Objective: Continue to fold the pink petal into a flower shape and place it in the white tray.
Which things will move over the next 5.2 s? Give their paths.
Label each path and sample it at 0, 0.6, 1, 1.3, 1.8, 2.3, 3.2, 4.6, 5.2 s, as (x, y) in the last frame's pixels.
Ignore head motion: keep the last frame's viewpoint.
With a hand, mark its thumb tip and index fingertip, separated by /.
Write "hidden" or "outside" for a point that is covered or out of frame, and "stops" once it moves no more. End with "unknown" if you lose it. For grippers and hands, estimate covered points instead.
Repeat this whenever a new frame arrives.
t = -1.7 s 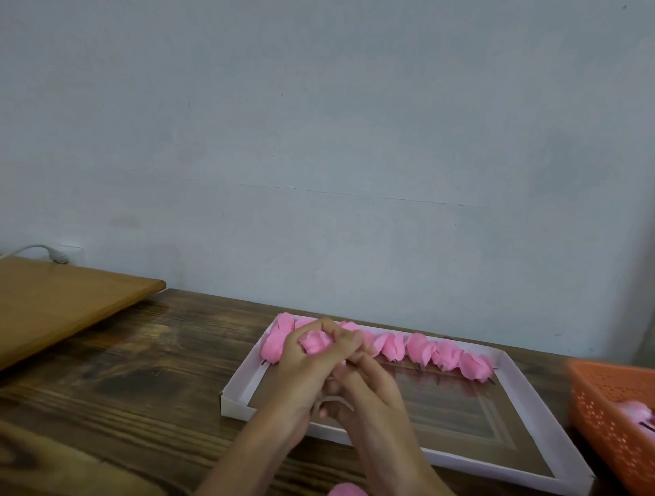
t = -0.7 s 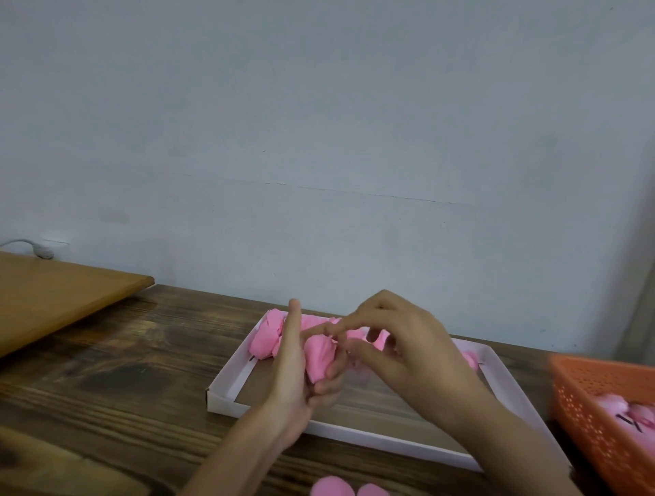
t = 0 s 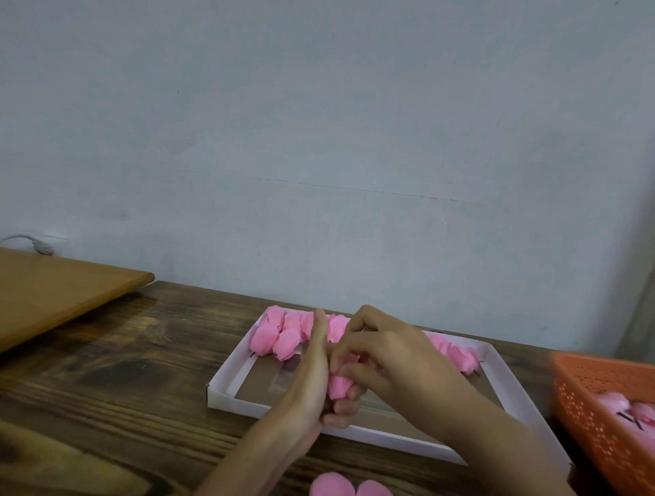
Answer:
pink rose bud: (341, 379) (341, 383) (340, 381) (340, 390) (330, 372) (331, 366) (336, 358) (316, 353) (318, 334)
left hand: (324, 305)/(358, 383) (328, 307)/(354, 385) (328, 310)/(356, 389) (333, 313)/(364, 390) (336, 311)/(367, 375) (380, 365)/(379, 372) (365, 377)/(375, 345) (343, 320)/(322, 332) (359, 331)/(364, 327)
right hand: (340, 365)/(332, 370) (344, 376)/(336, 381) (355, 379)/(347, 380) (342, 375)/(339, 379) (340, 383)/(337, 370) (350, 365)/(346, 364) (339, 366)/(330, 352) (321, 346)/(303, 369) (323, 340)/(302, 340)

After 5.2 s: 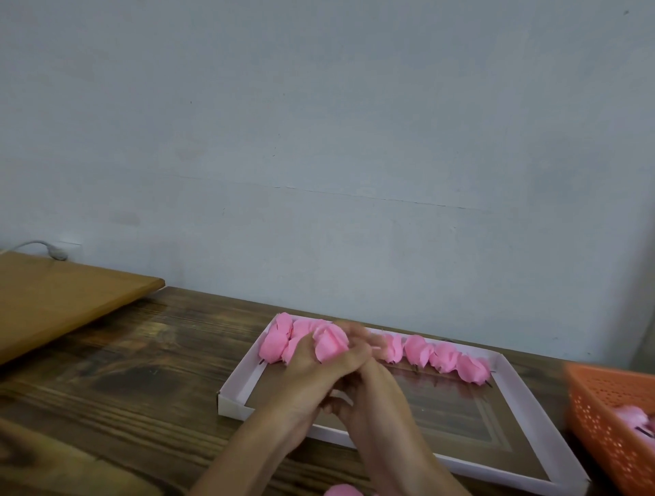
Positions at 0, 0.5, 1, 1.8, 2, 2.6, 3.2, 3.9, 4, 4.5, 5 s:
pink rose bud: (330, 343) (319, 345) (329, 356) (332, 361) (330, 362) (324, 361) (319, 351) (292, 348) stops
pink five-lobed petal sheet: (346, 492) (346, 492) (346, 492) (346, 492) (346, 492) (346, 492) (346, 492) (346, 492) (346, 492) (355, 493) (364, 489)
left hand: (371, 341)/(375, 336) (363, 330)/(338, 358) (356, 360)/(361, 362) (348, 367)/(358, 347) (346, 380)/(347, 394) (335, 364)/(349, 343) (339, 335)/(340, 351) (316, 344)/(308, 345) (314, 345)/(307, 345) (316, 346)/(312, 347) (318, 346)/(314, 345)
right hand: (335, 348)/(314, 349) (368, 336)/(358, 339) (340, 364)/(322, 352) (334, 377)/(335, 373) (336, 372)/(336, 373) (331, 376)/(326, 366) (327, 364)/(313, 355) (334, 483)/(329, 483) (339, 475)/(325, 484) (337, 482)/(328, 469) (338, 487)/(322, 472)

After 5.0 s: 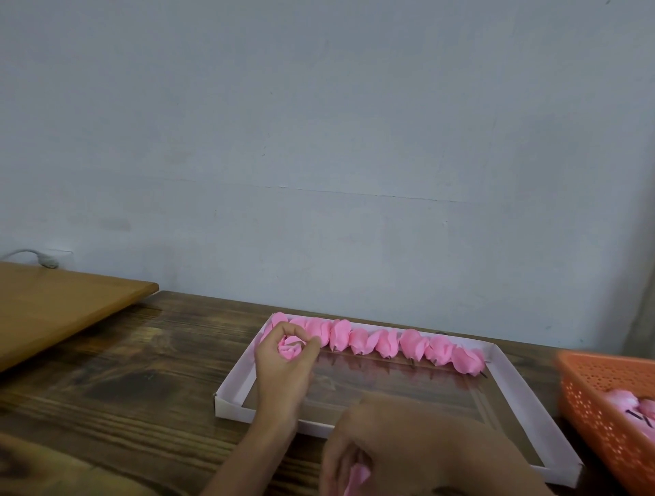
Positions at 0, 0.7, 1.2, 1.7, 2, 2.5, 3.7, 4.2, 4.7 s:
pink five-lobed petal sheet: (356, 483) (356, 488) (361, 489) (361, 491) (364, 491) (362, 488) (364, 482) (366, 365) (344, 394)
left hand: (313, 344)/(309, 343) (315, 344)/(310, 344) (317, 344)/(312, 344) (315, 344)/(311, 343) (316, 344)/(313, 343) (314, 345)/(311, 343) (315, 345)/(309, 343) (310, 340)/(302, 338) (309, 315)/(309, 332)
right hand: (336, 482)/(320, 468) (350, 457)/(344, 449) (361, 470)/(343, 447) (368, 468)/(333, 440) (369, 461)/(349, 444) (370, 465)/(351, 444) (359, 446)/(349, 448) (379, 353)/(376, 348) (356, 378)/(349, 377)

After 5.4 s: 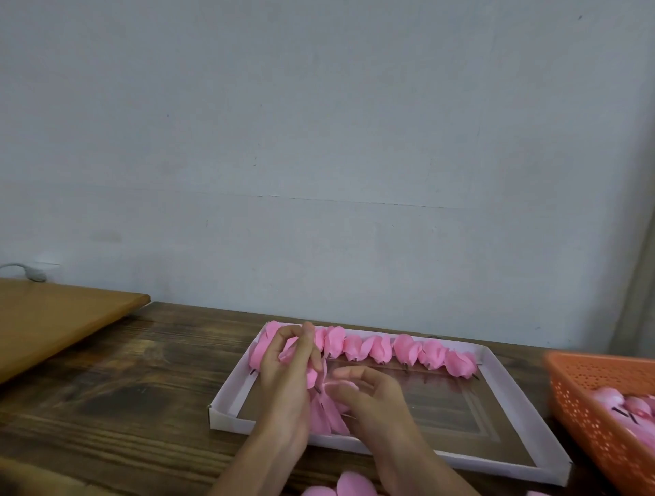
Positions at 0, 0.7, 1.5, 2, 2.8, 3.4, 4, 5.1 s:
pink rose bud: (295, 358) (293, 355) (295, 355) (294, 352) (297, 354) (305, 356) (320, 364) (346, 346)
pink five-lobed petal sheet: (325, 399) (331, 391) (330, 393) (329, 388) (329, 393) (331, 397) (338, 399) (345, 382)
left hand: (312, 323)/(310, 338) (312, 321)/(311, 335) (314, 325)/(314, 335) (317, 322)/(311, 337) (322, 325)/(315, 338) (322, 323)/(323, 334) (315, 320)/(331, 311) (334, 335)/(337, 329)
right hand: (328, 395)/(327, 387) (331, 394)/(327, 388) (325, 399)/(325, 393) (326, 388)/(331, 380) (321, 388)/(330, 384) (320, 381)/(324, 375) (314, 382)/(307, 355) (338, 364)/(343, 343)

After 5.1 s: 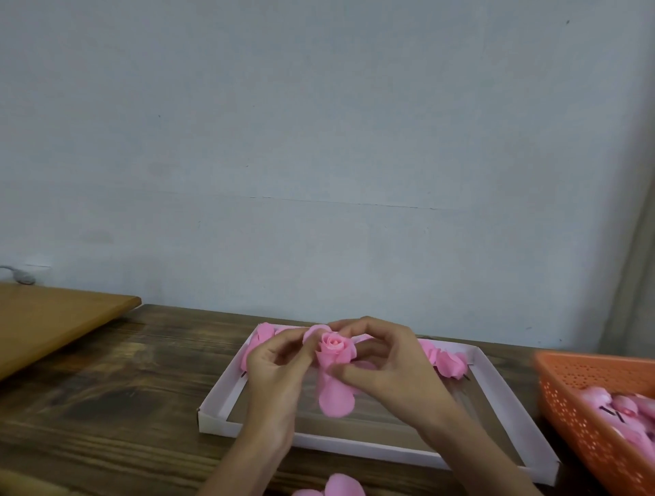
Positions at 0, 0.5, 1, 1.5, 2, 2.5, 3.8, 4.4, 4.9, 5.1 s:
pink rose bud: (335, 348) (341, 337) (358, 334) (349, 348) (357, 342) (382, 320) (317, 376) (286, 383) (279, 379) (275, 379)
pink five-lobed petal sheet: (334, 384) (337, 374) (341, 363) (332, 374) (341, 373) (354, 342) (321, 405) (304, 401) (301, 394) (300, 389)
left hand: (323, 337)/(326, 330) (295, 316)/(324, 319) (328, 340)/(330, 341) (326, 340)/(324, 340) (322, 332)/(334, 343) (348, 358)/(343, 352) (284, 335)/(327, 352) (265, 340)/(297, 362) (254, 340)/(287, 357) (250, 338)/(280, 362)
right hand: (327, 366)/(332, 344) (335, 356)/(348, 313) (352, 348)/(352, 328) (341, 364)/(342, 340) (348, 354)/(349, 338) (372, 331)/(373, 321) (306, 394)/(321, 365) (294, 437)/(327, 424) (310, 402)/(316, 410) (308, 389)/(316, 396)

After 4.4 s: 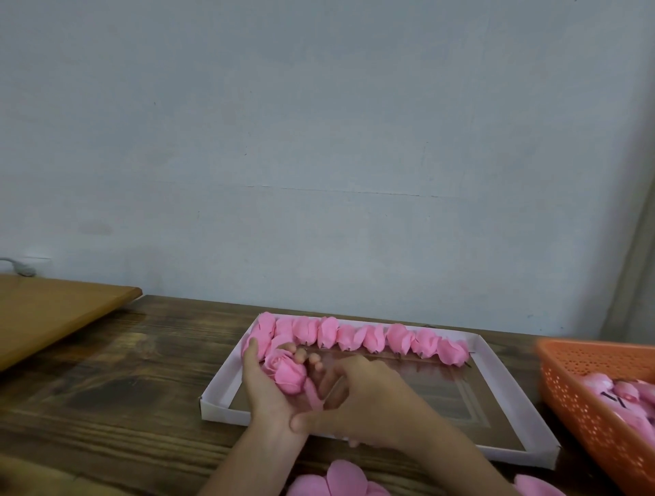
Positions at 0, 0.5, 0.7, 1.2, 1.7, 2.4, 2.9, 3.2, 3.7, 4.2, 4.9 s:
pink rose bud: (287, 371) (280, 367) (276, 367) (281, 365) (282, 366) (283, 359) (290, 356) (290, 354) (302, 363) (308, 367) (309, 372)
pink five-lobed petal sheet: (305, 389) (301, 382) (300, 376) (297, 372) (298, 370) (288, 368) (292, 367) (289, 370) (305, 381) (311, 381) (311, 389)
left hand: (266, 328)/(298, 350) (254, 329)/(288, 345) (251, 327)/(281, 350) (259, 325)/(289, 352) (267, 320)/(288, 355) (268, 321)/(320, 344) (279, 317)/(328, 325) (278, 316)/(317, 338) (287, 314)/(327, 329) (296, 315)/(337, 344) (303, 323)/(341, 353)
right hand: (295, 424)/(328, 410) (311, 389)/(317, 397) (309, 376)/(317, 384) (301, 374)/(306, 379) (306, 370)/(305, 373) (303, 378)/(296, 380) (296, 370)/(293, 358) (291, 403)/(296, 395) (329, 353)/(306, 337) (336, 361)/(323, 352) (303, 422)/(318, 376)

